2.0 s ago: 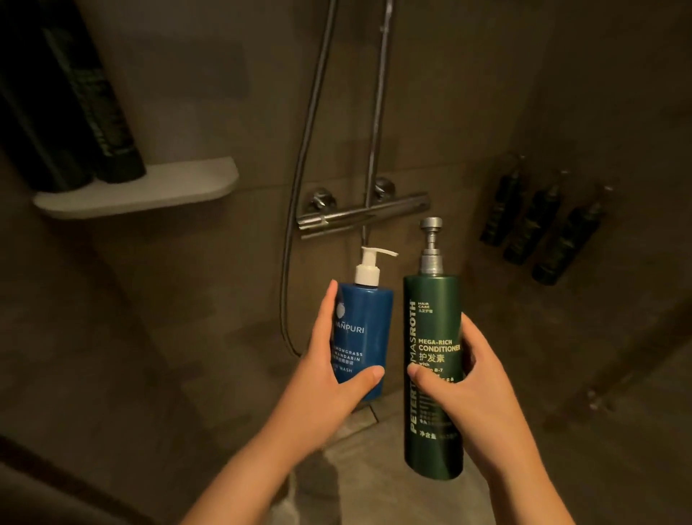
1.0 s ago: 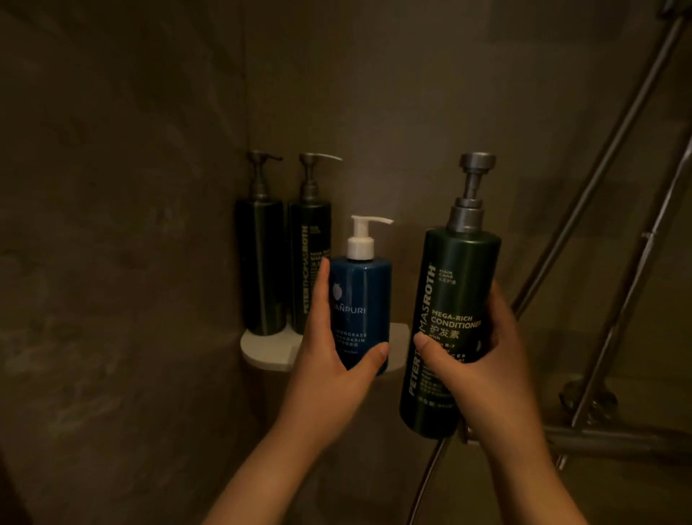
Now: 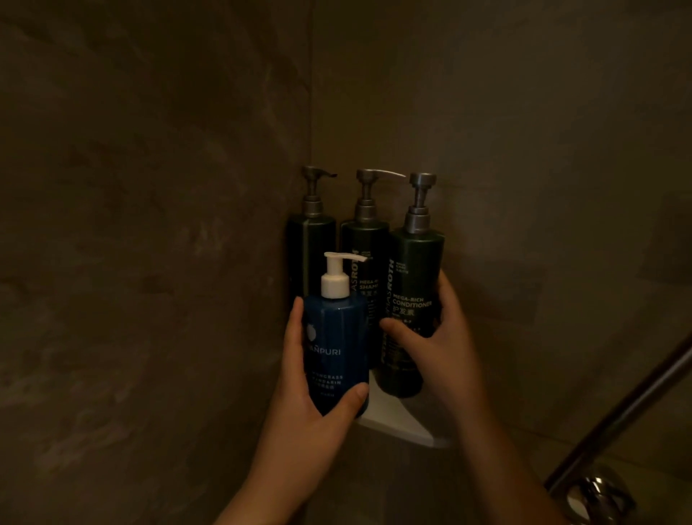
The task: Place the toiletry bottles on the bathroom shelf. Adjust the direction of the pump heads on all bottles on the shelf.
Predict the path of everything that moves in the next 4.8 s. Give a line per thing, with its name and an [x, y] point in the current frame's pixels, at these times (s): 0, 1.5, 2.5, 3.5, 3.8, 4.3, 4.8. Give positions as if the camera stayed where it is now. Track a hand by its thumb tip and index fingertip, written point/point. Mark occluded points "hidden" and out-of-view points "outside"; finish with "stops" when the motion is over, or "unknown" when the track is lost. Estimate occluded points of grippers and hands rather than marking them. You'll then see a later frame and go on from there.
blue pump bottle with white pump: [336, 346] [467, 362] [456, 341] stops
dark green body cleanser pump bottle: [310, 262] [310, 262] [310, 262] [310, 262] [310, 262] [315, 270] [314, 278]
left hand: [365, 386]/[297, 305] [391, 416]/[386, 392] [379, 415]/[370, 410] [343, 346]/[330, 303] [331, 324]/[313, 277] [335, 330]/[299, 274] [336, 342]/[290, 288]
right hand: [380, 322]/[422, 258] [467, 374]/[490, 323] [402, 398]/[393, 356] [367, 303]/[359, 262] [335, 205]/[324, 181] [293, 168]/[296, 167] [296, 168]/[292, 170]

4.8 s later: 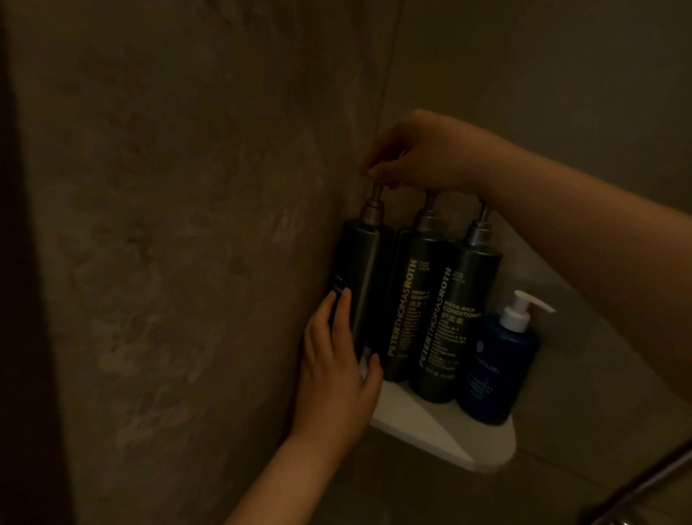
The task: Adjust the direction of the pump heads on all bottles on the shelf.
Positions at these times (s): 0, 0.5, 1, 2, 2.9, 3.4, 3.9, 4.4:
dark green body cleanser pump bottle: [359, 281] [376, 296] [387, 297] [392, 310] [392, 309] [379, 304] stops
left hand: [380, 349]/[345, 288] [391, 362]/[338, 304] [404, 372]/[364, 315] [401, 366]/[354, 306] [403, 380]/[361, 318] [385, 378]/[347, 315] stops
right hand: [369, 170]/[362, 171] [392, 186]/[372, 180] [408, 183]/[392, 176] [405, 185]/[399, 177] [392, 174]/[421, 182] [415, 192]/[389, 177] [410, 192]/[392, 162] [410, 191]/[391, 161]

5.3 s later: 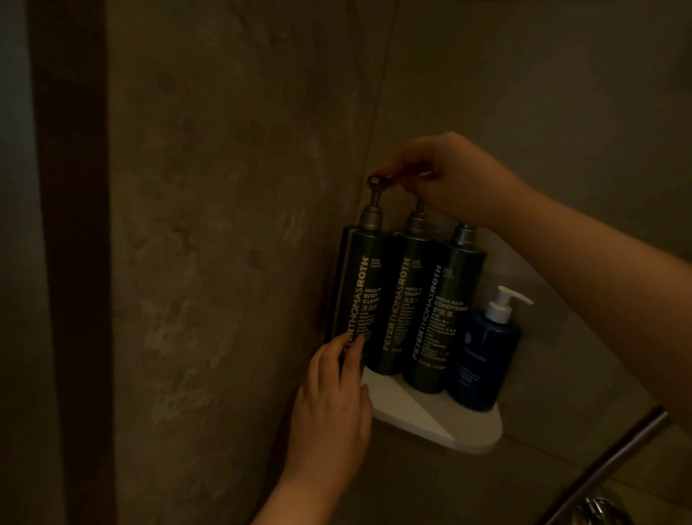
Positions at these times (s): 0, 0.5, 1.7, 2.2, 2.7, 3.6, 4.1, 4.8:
dark green shampoo pump bottle: [401, 292] [401, 292] [400, 293] [400, 308] [400, 310] [396, 311] [392, 312] [388, 308]
left hand: [369, 401]/[361, 345] [373, 368]/[349, 320] [389, 371]/[366, 317] [411, 372]/[367, 310] [407, 377]/[369, 315] [404, 377]/[363, 314] [397, 376]/[358, 315] [401, 377]/[352, 314]
right hand: [404, 180]/[375, 179] [393, 177]/[370, 176] [419, 187]/[408, 184] [419, 183]/[405, 183] [436, 184]/[418, 179] [418, 180]/[439, 193] [433, 195]/[415, 181] [419, 184]/[416, 178]

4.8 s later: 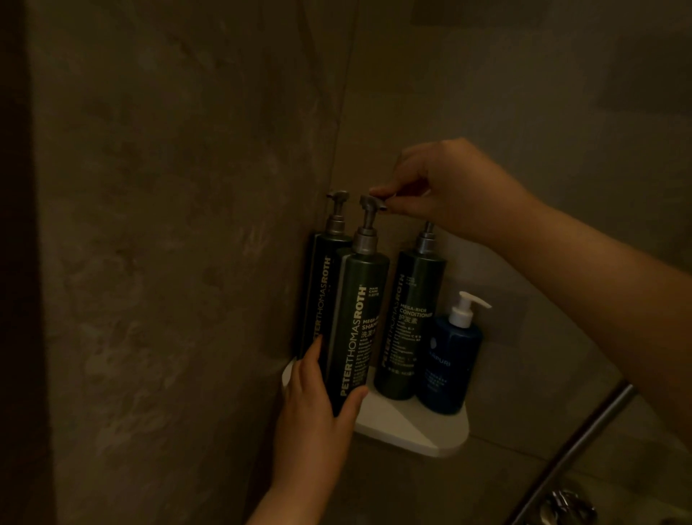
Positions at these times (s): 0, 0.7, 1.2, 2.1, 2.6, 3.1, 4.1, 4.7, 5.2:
dark green conditioner pump bottle: [411, 313] [411, 313] [411, 313] [411, 313] [411, 313] [411, 313] [409, 314] [406, 329] [403, 330]
dark green shampoo pump bottle: [357, 319] [358, 318] [356, 317] [371, 313] [371, 303] [370, 299] stops
left hand: [369, 386]/[320, 327] [369, 384]/[321, 326] [369, 385]/[320, 325] [363, 405]/[366, 342] [381, 389]/[361, 337] [380, 382]/[359, 328] [380, 388]/[353, 332] [413, 401]/[368, 331] [411, 403]/[375, 335]
right hand: [377, 200]/[375, 194] [375, 200]/[373, 194] [376, 202]/[374, 196] [413, 205]/[379, 190] [409, 201]/[379, 188] [403, 201]/[377, 185] [431, 215]/[413, 208] [432, 213]/[411, 206] [433, 209]/[408, 202]

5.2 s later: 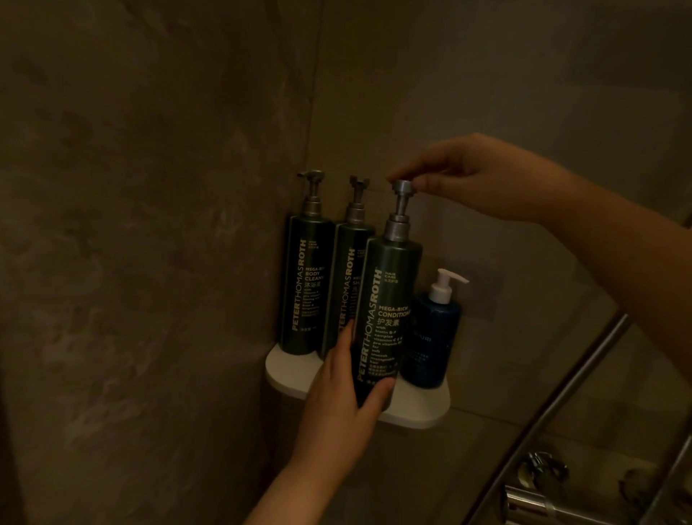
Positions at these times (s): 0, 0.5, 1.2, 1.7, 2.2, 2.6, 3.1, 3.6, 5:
dark green conditioner pump bottle: [385, 308] [387, 309] [387, 310] [388, 310] [387, 309] [386, 307] [386, 306] [385, 307] [394, 294]
left hand: [394, 380]/[357, 315] [399, 383]/[356, 322] [400, 382]/[356, 325] [401, 381]/[354, 322] [405, 383]/[356, 320] [403, 377]/[350, 320] [403, 378]/[350, 321] [394, 383]/[358, 319] [386, 360]/[374, 307]
right hand: [410, 184]/[385, 178] [398, 180]/[406, 187] [394, 176]/[411, 187] [429, 188]/[401, 177] [414, 192]/[398, 180] [410, 192]/[393, 178] [410, 193]/[393, 177] [427, 188]/[399, 177] [447, 183]/[408, 180]

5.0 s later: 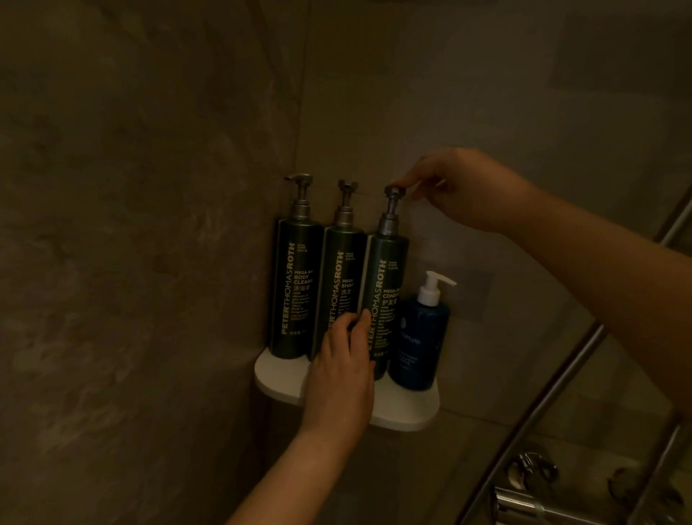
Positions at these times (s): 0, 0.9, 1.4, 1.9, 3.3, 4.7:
blue pump bottle with white pump: [421, 337] [421, 337] [421, 331] [420, 349] [416, 353] [414, 351]
left hand: [375, 363]/[363, 309] [380, 371]/[369, 325] [408, 378]/[394, 336] [422, 389]/[392, 331] [433, 398]/[391, 321] [428, 399]/[388, 326]
right hand: [434, 185]/[396, 182] [426, 227]/[423, 228] [431, 272]/[422, 265] [433, 282]/[419, 275] [409, 273]/[439, 285] [409, 365]/[430, 310]

